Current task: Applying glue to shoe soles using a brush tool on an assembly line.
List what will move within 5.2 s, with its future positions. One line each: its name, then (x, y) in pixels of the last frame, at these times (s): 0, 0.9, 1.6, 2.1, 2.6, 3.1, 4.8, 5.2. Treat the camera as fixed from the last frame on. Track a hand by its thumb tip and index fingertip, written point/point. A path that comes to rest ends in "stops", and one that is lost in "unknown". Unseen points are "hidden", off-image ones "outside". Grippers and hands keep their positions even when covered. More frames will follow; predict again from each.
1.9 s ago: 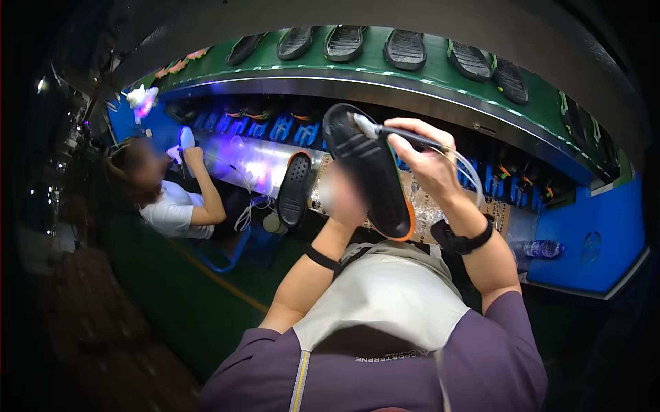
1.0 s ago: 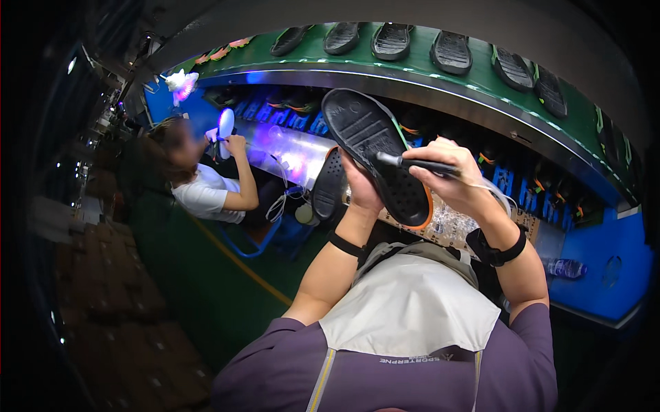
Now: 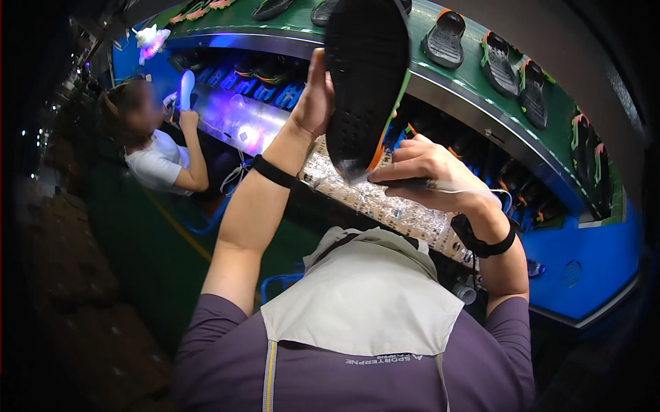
glue brush with tube: (397, 181) (398, 187) (407, 169) (393, 122) (387, 121) (361, 120) (353, 172) (361, 175)
black sole with orange heel: (363, 82) (388, 111) (349, 196) (370, 158) (356, 143) (350, 143) (327, 90) (365, 106)
left hand: (309, 48)/(375, 58) (395, 71)/(398, 105) (329, 189)/(356, 196) (341, 158)/(378, 155) (326, 148)/(366, 139) (314, 146)/(357, 135) (279, 91)/(347, 88) (324, 90)/(355, 101)
right hand: (389, 190)/(372, 173) (396, 200)/(384, 185) (401, 169)/(399, 167) (382, 118)/(384, 109) (376, 128)/(378, 113) (351, 121)/(346, 103) (360, 199)/(341, 179) (361, 196)/(342, 171)

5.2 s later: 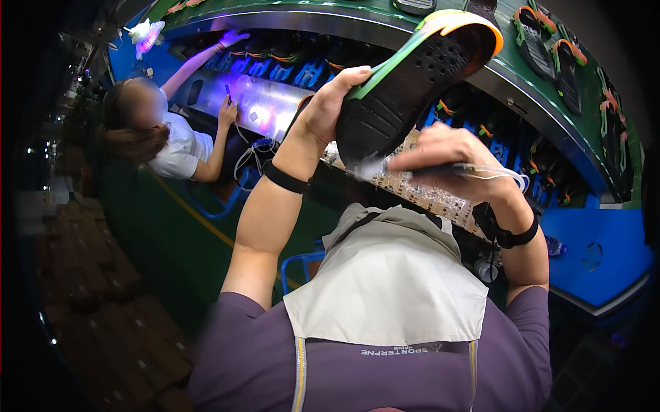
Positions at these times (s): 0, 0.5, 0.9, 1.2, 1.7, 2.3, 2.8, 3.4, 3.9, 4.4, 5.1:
glue brush with tube: (415, 168) (406, 178) (389, 198) (452, 101) (417, 114) (395, 142) (406, 128) (443, 145) (445, 138) (420, 120) (425, 124)
black sole with orange heel: (412, 88) (401, 114) (390, 117) (378, 118) (377, 119) (365, 115) (339, 118) (276, 65) outside (231, 4) hidden
left hand: (363, 68)/(399, 80) (372, 81)/(388, 92) (355, 91)/(379, 101) (340, 105)/(378, 107) (341, 114)/(384, 115) (334, 113)/(376, 112) (310, 124)/(352, 116) (242, 83)/(291, 58) (214, 19)/(243, 10) (242, 12)/(228, 4) outside
right hand: (414, 191)/(395, 165) (405, 188)/(387, 172) (388, 202)/(372, 185) (442, 107)/(441, 89) (404, 119)/(401, 95) (387, 160)/(378, 144) (400, 137)/(392, 121) (441, 153)/(438, 139) (441, 142)/(441, 131) (417, 124)/(418, 117) (421, 128)/(423, 122)

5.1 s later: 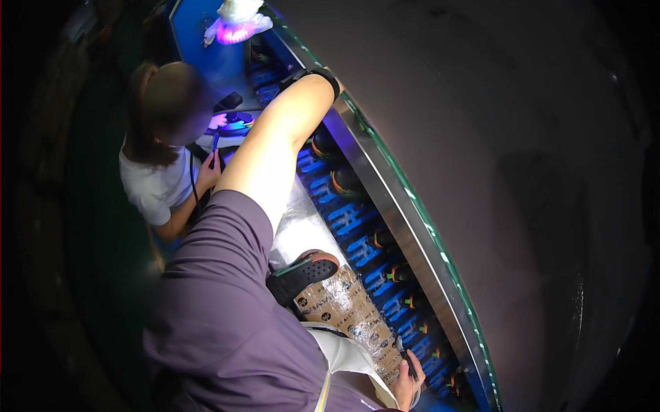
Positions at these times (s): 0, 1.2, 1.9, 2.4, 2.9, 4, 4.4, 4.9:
glue brush with tube: (407, 360) (414, 381) (433, 375) (429, 374) (389, 404) (404, 389) (378, 408) (390, 403)
black sole with orange heel: hidden (343, 308) (389, 375) (385, 361) (381, 352) (382, 352) (392, 342) (406, 352)
left hand: (373, 73)/(376, 61) (347, 321)/(366, 304) (375, 353)/(410, 369) (375, 343)/(403, 345) (369, 329)/(406, 341) (377, 330)/(409, 338) (371, 330)/(416, 344) (389, 332)/(442, 351)
right hand: (403, 364)/(407, 355) (414, 383)/(414, 372) (425, 375)/(429, 364) (423, 373)/(427, 364) (382, 406)/(384, 400) (389, 392)/(396, 388) (370, 408)/(374, 405) (379, 407)/(384, 404)

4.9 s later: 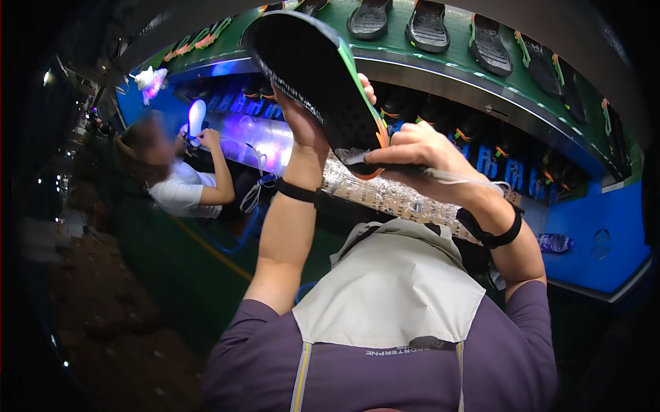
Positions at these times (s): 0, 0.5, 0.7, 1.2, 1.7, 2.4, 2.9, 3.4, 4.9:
glue brush with tube: (384, 163) (400, 155) (401, 172) (392, 167) (430, 151) (397, 133) (385, 185) (364, 122) (390, 166)
black sole with orange heel: (318, 91) (395, 95) (409, 110) (406, 119) (341, 183) (373, 167) (361, 135) (358, 142) (352, 169)
left hand: (269, 82)/(351, 66) (361, 55)/(402, 70) (408, 64)/(421, 96) (422, 81)/(412, 113) (305, 164)/(342, 167) (348, 166)/(383, 161) (338, 143)/(373, 135) (326, 145)/(363, 127) (319, 178)/(367, 173)
right hand: (388, 183)/(368, 163) (394, 175)/(380, 160) (397, 182)/(378, 167) (388, 179)/(372, 165) (427, 153)/(423, 147) (383, 135)/(384, 131) (373, 184)/(371, 177) (354, 127)/(347, 107) (387, 172)/(380, 162)

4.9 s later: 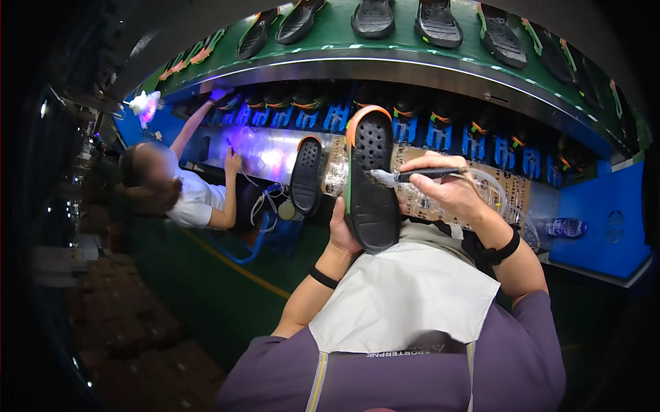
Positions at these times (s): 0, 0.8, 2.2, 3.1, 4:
glue brush with tube: (415, 175) (371, 194) (422, 112) (382, 156) (397, 147)
black sole with orange heel: (371, 179) (324, 116) (368, 142) (353, 144) (347, 147)
left hand: (338, 193)/(388, 182) (280, 148)/(354, 126) (329, 144)/(377, 139) (320, 150)/(360, 141) (340, 170)/(353, 147)
right hand: (412, 183)/(403, 172) (380, 221)/(360, 209) (410, 130)/(405, 112) (379, 175)/(370, 159) (393, 146)/(385, 141)

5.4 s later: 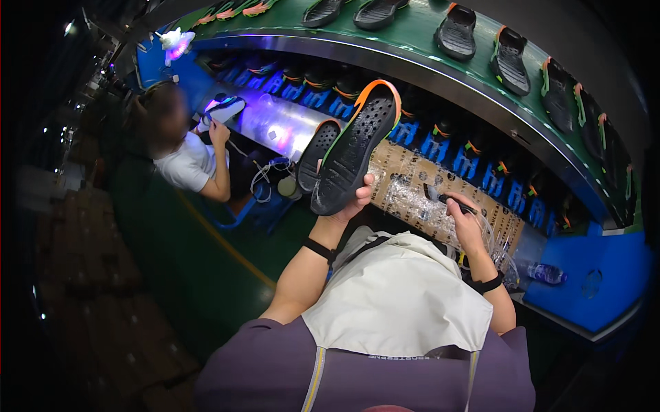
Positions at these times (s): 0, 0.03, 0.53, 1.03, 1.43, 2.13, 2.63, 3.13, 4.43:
glue brush with tube: (451, 201) (449, 200) (448, 203) (452, 201) (455, 202) (454, 188) (450, 184) (450, 186) (405, 118)
black sole with orange heel: (355, 147) (355, 146) (340, 143) (340, 134) (276, 12) stops
black sole with orange heel: hidden hidden hidden hidden hidden hidden hidden (250, 34) (385, 159)
left hand: (320, 163)/(359, 157) (320, 162)/(359, 157) (318, 160)/(353, 146) (299, 138)/(352, 132) (256, 40)/(291, 31) (284, 26)/(272, 19) (257, 20)/(245, 17) (258, 37)/(246, 44) (348, 138)/(393, 135)
right hand: (448, 202)/(445, 198) (448, 202)/(445, 198) (446, 204)/(443, 200) (450, 204)/(446, 199) (453, 204)/(451, 199) (455, 189)/(453, 186) (451, 188)/(451, 184) (450, 190)/(450, 186) (397, 120)/(392, 112)

